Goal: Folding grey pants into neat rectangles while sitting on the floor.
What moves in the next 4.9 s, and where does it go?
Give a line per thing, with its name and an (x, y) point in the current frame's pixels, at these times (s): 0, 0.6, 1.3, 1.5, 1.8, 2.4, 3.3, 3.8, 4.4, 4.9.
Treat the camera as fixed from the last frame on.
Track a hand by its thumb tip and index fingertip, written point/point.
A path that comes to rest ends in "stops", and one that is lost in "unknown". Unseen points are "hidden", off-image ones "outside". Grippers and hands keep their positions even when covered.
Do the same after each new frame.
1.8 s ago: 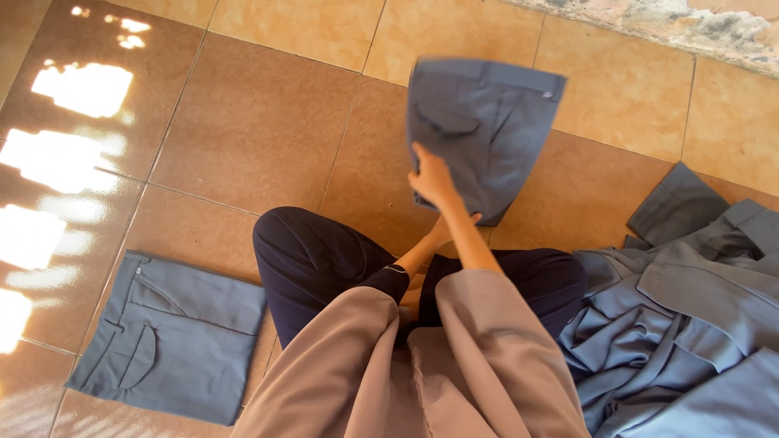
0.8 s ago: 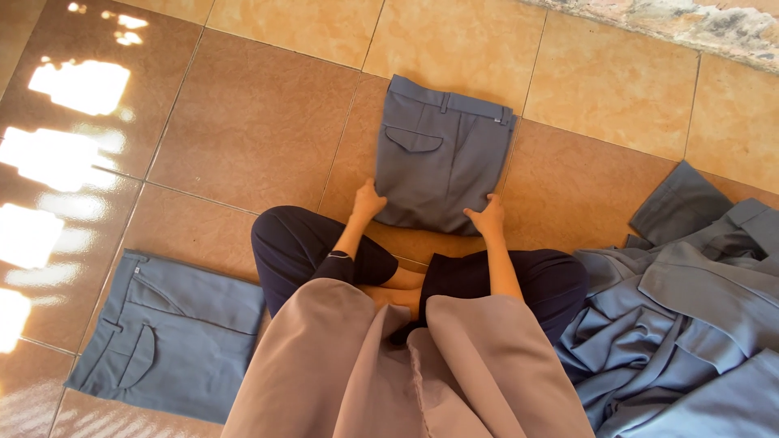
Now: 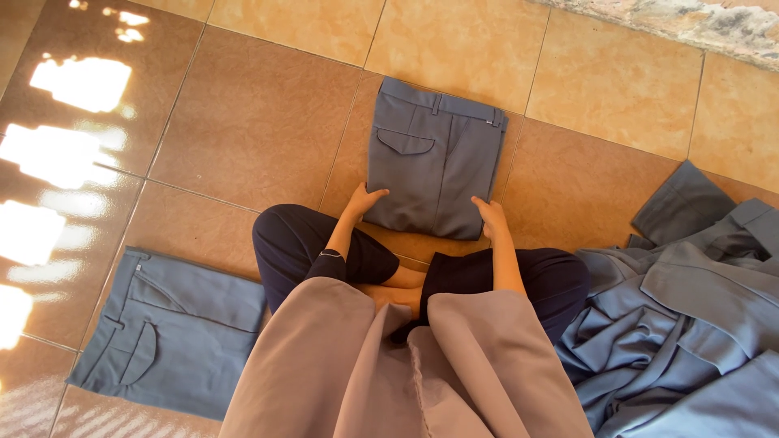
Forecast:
grey pants: (435, 161) (435, 158) (434, 162) (435, 162) (438, 161) (436, 171) (416, 171) (240, 209) (93, 356) (182, 327)
left hand: (393, 191)/(373, 184) (391, 188)/(382, 180) (385, 185)/(366, 180) (379, 168)/(370, 165) (380, 163)/(372, 160) (392, 180)/(380, 176) (345, 158)/(349, 167) (128, 261)/(157, 259) outside (185, 386)/(181, 393)
right hand: (472, 197)/(491, 203) (460, 196)/(469, 194) (479, 195)/(489, 194) (483, 190)/(494, 184) (491, 183)/(498, 179) (474, 199)/(476, 194) (467, 157)/(482, 158) (290, 172)/(299, 155) (112, 308)/(125, 278) (238, 296)/(230, 269)

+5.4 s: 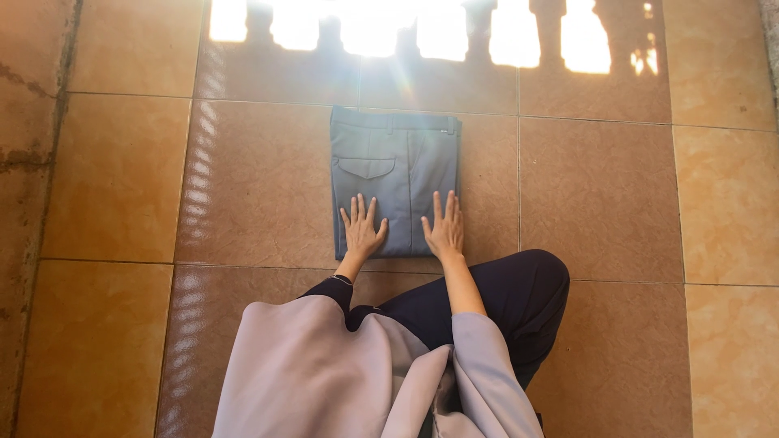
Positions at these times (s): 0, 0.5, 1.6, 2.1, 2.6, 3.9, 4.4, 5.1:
left hand: (387, 220)/(374, 197) (388, 220)/(376, 197) (531, 228)/(530, 193) (665, 365)/(691, 333) outside outside outside outside
right hand: (424, 218)/(436, 192) (424, 227)/(432, 207) (560, 249)/(600, 232) (684, 406)/(740, 421) outside outside outside outside

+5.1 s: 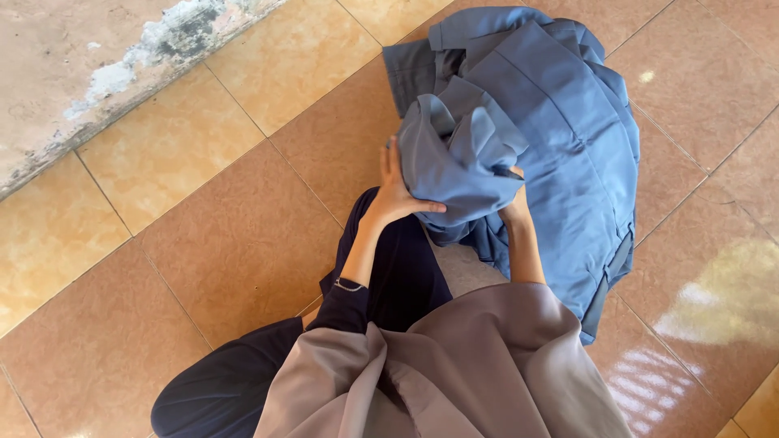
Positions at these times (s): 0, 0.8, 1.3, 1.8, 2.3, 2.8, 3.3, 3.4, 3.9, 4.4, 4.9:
grey pants: (460, 156) (255, 196) (222, 256) (224, 253) (219, 253) (219, 262) (214, 266) (207, 272) (149, 295) (144, 297) (132, 298)
left hand: (446, 216)/(390, 136) (282, 240)/(220, 207) (210, 283)/(176, 303) (285, 288)/(256, 280) (208, 317)/(206, 317) (281, 268)/(252, 267) (190, 327)/(185, 304) (182, 327)/(174, 302) (198, 301)/(154, 288) (186, 313)/(165, 296) (95, 361)/(108, 338)
right hand: (457, 188)/(517, 135) (289, 212)/(282, 145) (293, 250)/(297, 215) (283, 239)/(283, 229) (291, 211)/(292, 203) (271, 248)/(262, 234) (272, 225)/(270, 213) (266, 227)/(262, 213) (198, 314)/(165, 299) (193, 283)/(180, 283) (197, 308)/(187, 292)

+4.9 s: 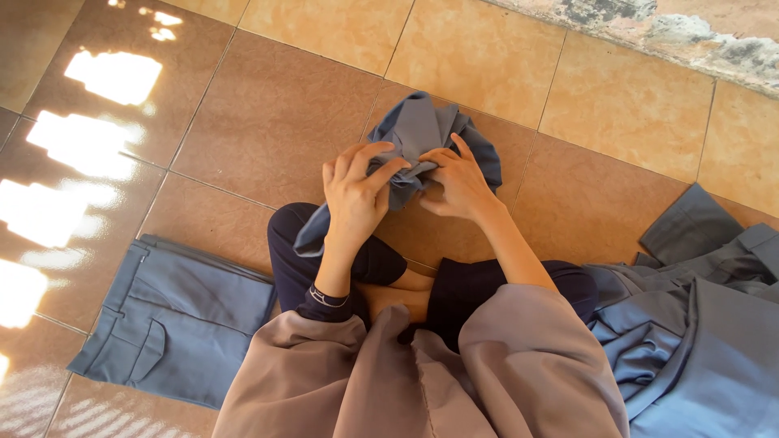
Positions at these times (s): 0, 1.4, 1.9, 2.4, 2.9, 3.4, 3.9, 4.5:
grey pants: (420, 152) (459, 166) (455, 167) (401, 132) (379, 125) (363, 145) (413, 94) (416, 155)
left hand: (378, 170)/(404, 168) (425, 222)/(420, 211) (389, 193)/(386, 189) (392, 101)/(397, 106) (280, 49)/(259, 64) (256, 75)/(259, 76) (289, 46)/(283, 30) (359, 182)/(341, 153)
right hand: (418, 198)/(425, 180) (461, 215)/(463, 211) (470, 200)/(472, 197) (446, 235)/(461, 243) (569, 218)/(571, 214) (516, 246)/(526, 244) (688, 193)/(691, 177) (502, 229)/(525, 217)

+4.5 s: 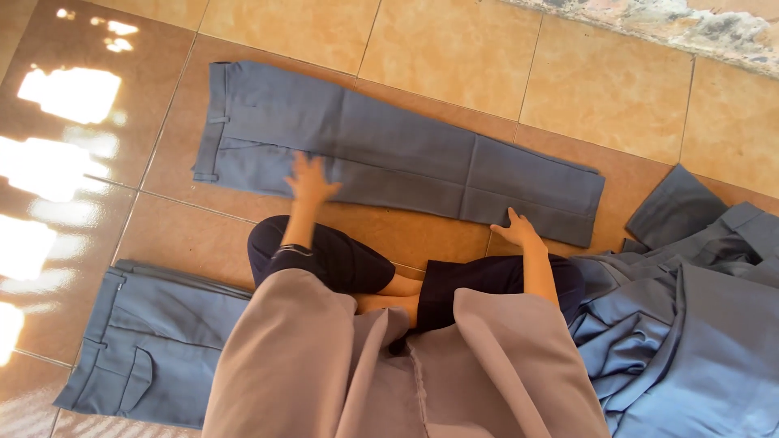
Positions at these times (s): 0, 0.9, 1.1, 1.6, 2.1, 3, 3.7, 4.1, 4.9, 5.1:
grey pants: (396, 155) (354, 143) (356, 144) (361, 146) (357, 146) (380, 152) (351, 151) (337, 147) (327, 148) (343, 148)
left hand: (339, 186)/(318, 158) (334, 197)/(314, 164) (348, 198)/(323, 163) (355, 202)/(327, 165) (355, 201)/(327, 165) (393, 196)/(386, 192) (416, 190)/(408, 185) (356, 166)/(348, 161) (341, 190)/(326, 178) (355, 194)/(340, 177)
right hand: (488, 224)/(511, 209) (512, 219)/(537, 210) (529, 221)/(535, 218) (559, 187)/(567, 179) (527, 204)/(544, 206) (530, 192)/(540, 180) (464, 215)/(477, 203) (450, 216)/(461, 197) (459, 204)/(454, 199) (479, 193)/(472, 187)

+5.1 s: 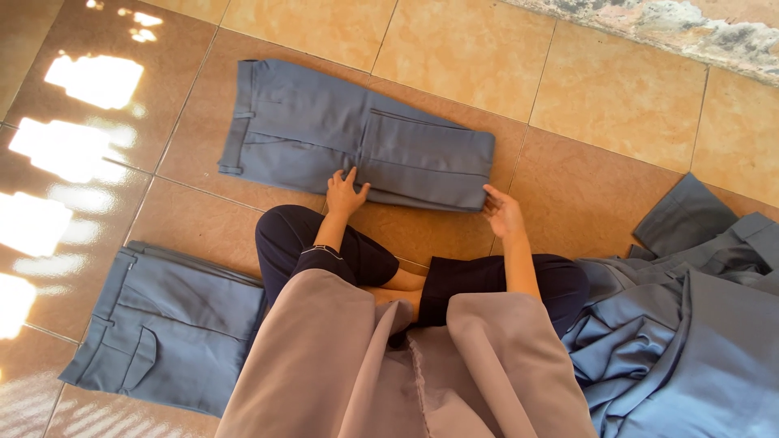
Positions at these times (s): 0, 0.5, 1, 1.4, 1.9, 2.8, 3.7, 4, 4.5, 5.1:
grey pants: (359, 139) (467, 167) (442, 164) (437, 163) (430, 158) (408, 153) (435, 177) (438, 168) stops
left hand: (368, 185)/(354, 168) (384, 200)/(377, 173) (385, 201)/(377, 172) (415, 179)/(413, 178) (438, 173)/(433, 170) (390, 219)/(395, 181) (403, 218)/(379, 211) (397, 195)/(385, 192) (395, 194)/(391, 179) (397, 192)/(387, 191)
right hand: (490, 187)/(484, 182) (605, 213)/(620, 219) (496, 189)/(500, 177) (468, 196)/(469, 182) (459, 199)/(471, 182) (458, 213)/(447, 198) (454, 228)/(473, 218) (453, 212)/(471, 205) (460, 207)/(467, 200) (458, 212)/(463, 206)

